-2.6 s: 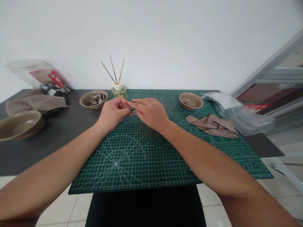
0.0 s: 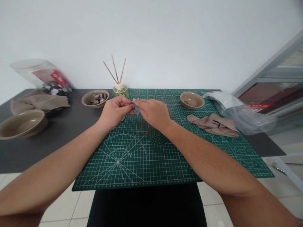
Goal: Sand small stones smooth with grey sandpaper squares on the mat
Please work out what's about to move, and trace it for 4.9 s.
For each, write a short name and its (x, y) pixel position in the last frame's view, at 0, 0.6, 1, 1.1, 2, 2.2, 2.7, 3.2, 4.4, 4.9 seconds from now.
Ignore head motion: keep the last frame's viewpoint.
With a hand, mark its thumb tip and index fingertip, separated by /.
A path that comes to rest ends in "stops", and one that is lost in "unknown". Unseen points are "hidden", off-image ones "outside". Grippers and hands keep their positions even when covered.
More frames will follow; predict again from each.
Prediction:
grey sandpaper square: (136, 107) (137, 105) (136, 106) (137, 106) (136, 106) (138, 105) (143, 102) (136, 107) stops
right hand: (139, 106)/(130, 100) (140, 104)/(132, 98) (139, 105)/(131, 99) (140, 104)/(132, 98) (138, 105)/(130, 99) (141, 104)/(134, 98) (143, 101)/(137, 96) (137, 107)/(129, 102) (139, 105)/(130, 96) (139, 105)/(130, 98)

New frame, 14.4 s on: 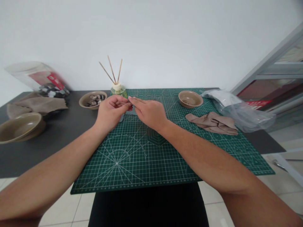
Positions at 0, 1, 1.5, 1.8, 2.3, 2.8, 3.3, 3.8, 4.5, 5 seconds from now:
grey sandpaper square: (133, 107) (142, 102) (141, 104) (141, 104) (134, 107) (135, 108) (135, 106) (135, 106) (135, 107) (136, 109)
left hand: (132, 104)/(127, 103) (138, 111)/(133, 105) (135, 109)/(129, 102) stops
right hand: (136, 106)/(126, 97) (142, 101)/(135, 99) (139, 104)/(133, 102) (140, 104)/(133, 101) (137, 107)/(129, 99) (136, 106)/(129, 99) (135, 107)/(128, 100) (136, 107)/(129, 98) (134, 106)/(129, 99) (133, 107)/(130, 102)

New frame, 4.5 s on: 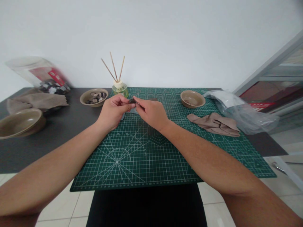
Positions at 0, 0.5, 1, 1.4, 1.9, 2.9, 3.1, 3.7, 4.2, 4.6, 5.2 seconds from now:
small dark stone: (133, 102) (132, 102) (121, 93) (128, 101) (135, 109) (139, 121) (139, 121) (139, 123) (140, 124) (137, 124) (136, 125)
grey sandpaper square: (136, 105) (137, 108) (135, 118) (137, 126) stops
left hand: (135, 107)/(127, 104) (135, 107)/(127, 104) (126, 98)/(115, 97) (132, 106)/(122, 103) (136, 114)/(131, 110) (138, 127)/(136, 122) (139, 129)/(136, 121) stops
right hand: (136, 105)/(131, 97) (135, 106)/(131, 101) (132, 116)/(129, 115) (135, 124)/(132, 116) (135, 115)/(135, 111) (140, 125)/(138, 123) (141, 126)/(138, 124) (141, 127)/(139, 126) (141, 129)/(140, 126) (139, 128)/(138, 125) (138, 129)/(137, 127)

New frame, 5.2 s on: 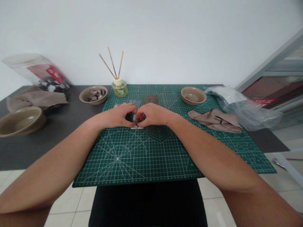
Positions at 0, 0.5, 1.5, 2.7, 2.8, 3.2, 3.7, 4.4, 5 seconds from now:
small dark stone: (136, 122) (137, 123) (137, 122) (139, 120) (138, 118) (139, 120) (138, 121) (141, 115) (139, 115)
right hand: (139, 126)/(137, 124) (139, 126)/(137, 124) (139, 125)/(137, 123) (141, 122)/(139, 120) (140, 121)/(139, 119) (140, 123)/(139, 122) (141, 124)/(138, 122) (142, 118)/(140, 116) (139, 117)/(139, 115)

